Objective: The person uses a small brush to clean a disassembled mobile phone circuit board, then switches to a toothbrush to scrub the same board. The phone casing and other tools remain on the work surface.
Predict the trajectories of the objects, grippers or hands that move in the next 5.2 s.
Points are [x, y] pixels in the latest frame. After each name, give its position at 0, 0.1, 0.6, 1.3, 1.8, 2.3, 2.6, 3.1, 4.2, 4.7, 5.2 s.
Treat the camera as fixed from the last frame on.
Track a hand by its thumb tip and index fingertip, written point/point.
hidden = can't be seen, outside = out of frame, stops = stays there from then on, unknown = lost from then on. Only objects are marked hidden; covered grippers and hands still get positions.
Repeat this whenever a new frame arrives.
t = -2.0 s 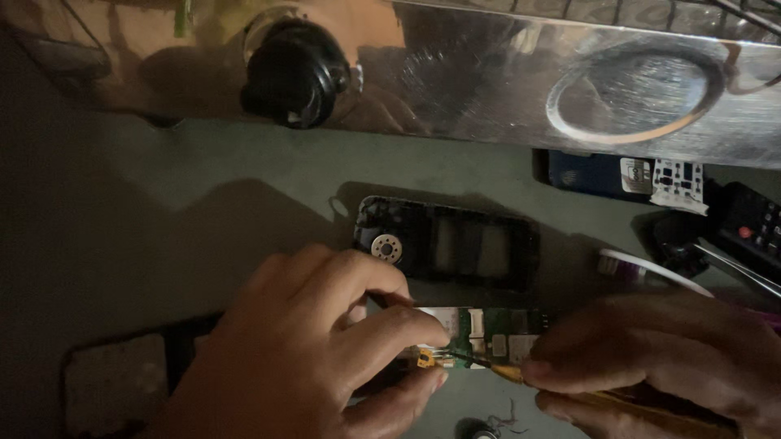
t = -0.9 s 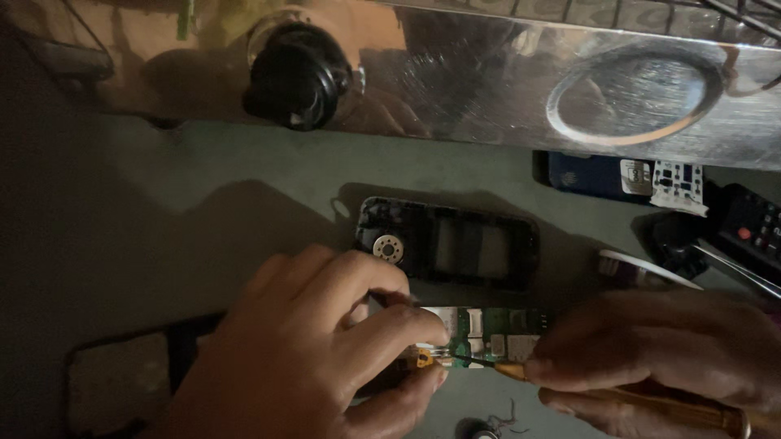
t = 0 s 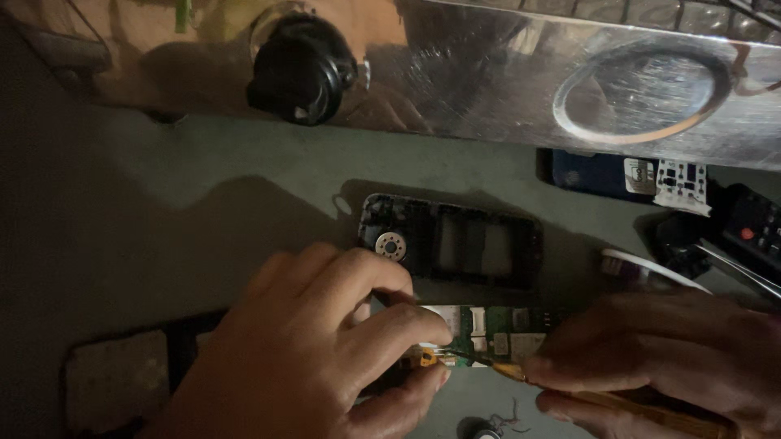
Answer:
gold-handled thin precision tool: [589, 395] [593, 391] [617, 381] [597, 386] [594, 382] [597, 382] [614, 379] [618, 376] [612, 389] stops
left hand: [432, 389]/[433, 335] [434, 385]/[431, 332] [433, 389]/[430, 335] [436, 390]/[429, 335] [436, 392]/[429, 337] [432, 392]/[423, 331] [433, 393]/[415, 342] [434, 387]/[418, 334] [429, 394]/[422, 342] stops
right hand: [562, 414]/[539, 378] [569, 410]/[538, 369] [559, 381]/[555, 354] [566, 403]/[539, 373] [572, 390]/[539, 362] [571, 392]/[541, 366] [580, 390]/[556, 358] [585, 393]/[560, 358] [562, 401]/[554, 378] stops

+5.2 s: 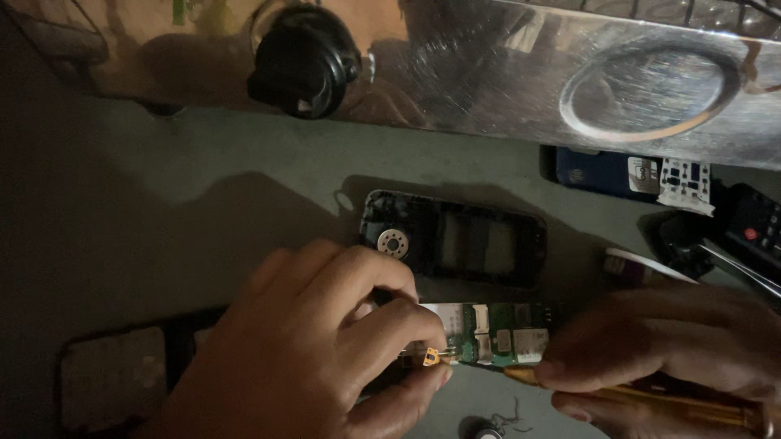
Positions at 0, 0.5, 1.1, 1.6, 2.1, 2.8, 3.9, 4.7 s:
gold-handled thin precision tool: [610, 393] [605, 395] [607, 393] [614, 389] [609, 389] [720, 349] [654, 348] [654, 348]
white and purple toothbrush: [688, 279] [688, 279] [688, 279] [688, 279] [688, 279] [688, 279] outside [582, 358]
right hand: [566, 405]/[554, 379] [561, 401]/[551, 381] [568, 407]/[551, 379] [575, 405]/[547, 375] [568, 404]/[553, 377] [645, 350]/[641, 330] [722, 352]/[721, 330] [633, 350]/[616, 319]

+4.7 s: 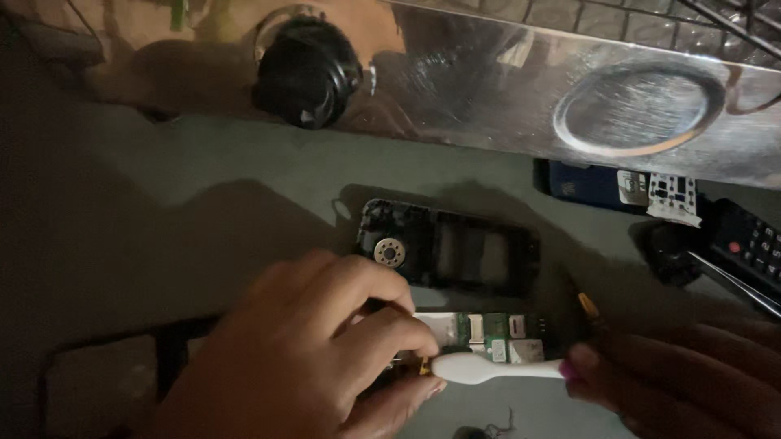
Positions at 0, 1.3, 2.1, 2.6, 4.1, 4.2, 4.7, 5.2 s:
white and purple toothbrush: [564, 368] [580, 352] [589, 329] [592, 331] [569, 360] [570, 361] [687, 315] [657, 299]
left hand: [435, 403]/[421, 361] [443, 418]/[409, 371] [437, 407]/[405, 375] [433, 409]/[404, 374] [431, 407]/[406, 370] stops
right hand: [613, 357]/[597, 326] [613, 341]/[593, 303] [614, 344]/[592, 301] [618, 343]/[594, 297] [622, 344]/[598, 292] [624, 343]/[602, 292] [692, 329]/[689, 288] [656, 319]/[656, 277]

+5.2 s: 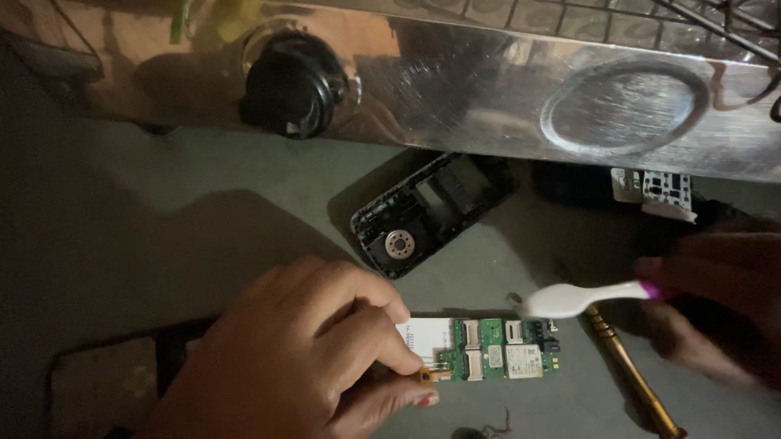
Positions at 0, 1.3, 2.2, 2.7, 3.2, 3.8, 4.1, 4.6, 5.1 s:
white and purple toothbrush: [647, 290] [647, 345] [656, 327] [645, 289] [641, 300] [643, 319] [641, 312] [636, 299] [641, 291]
right hand: [655, 311]/[653, 270] [638, 365]/[659, 338] [648, 352]/[655, 320] [656, 335]/[660, 301] [660, 346]/[647, 303] [644, 319]/[645, 321] [640, 312]/[659, 305] [642, 314]/[641, 295] [656, 282]/[671, 296]

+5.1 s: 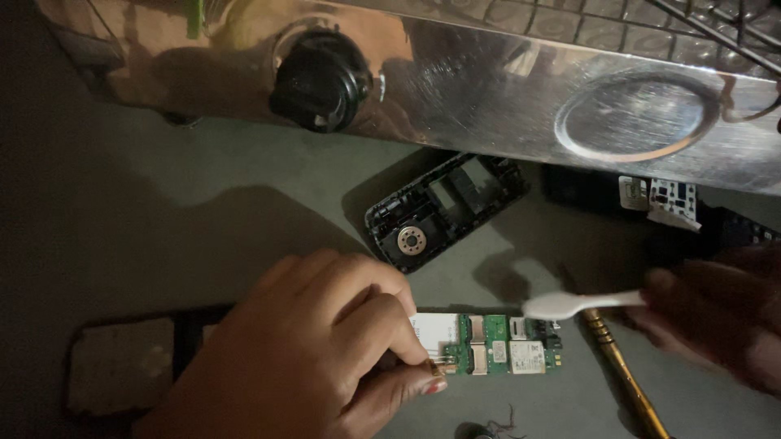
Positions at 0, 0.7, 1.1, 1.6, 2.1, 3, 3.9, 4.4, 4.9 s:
white and purple toothbrush: [643, 298] [643, 336] [642, 294] [638, 328] [639, 311] [657, 312] [652, 316] [649, 317] [646, 314]
right hand: [659, 289]/[673, 303] [658, 364]/[636, 326] [639, 343]/[645, 294] [657, 336]/[660, 315] [670, 334]/[668, 322] [661, 328]/[668, 313] [663, 346]/[667, 301] [653, 349]/[660, 305] [663, 350]/[659, 304]

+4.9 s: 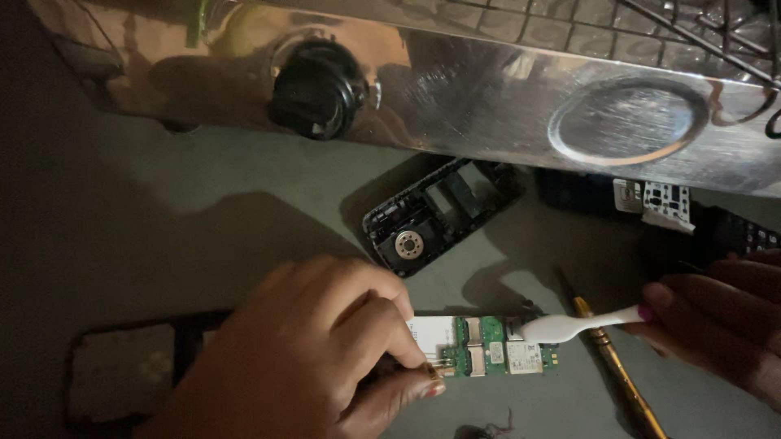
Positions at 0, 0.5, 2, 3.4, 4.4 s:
white and purple toothbrush: [641, 313] [639, 316] [633, 306] [632, 303] [663, 278]
left hand: [433, 398]/[402, 359] [434, 389]/[404, 359] [433, 388]/[406, 359] [436, 398]/[408, 368] [433, 388]/[437, 323]
right hand: [658, 349]/[653, 303] [656, 351]/[647, 303] [627, 292]/[652, 306] [633, 310]/[651, 319] [673, 275]/[668, 268]

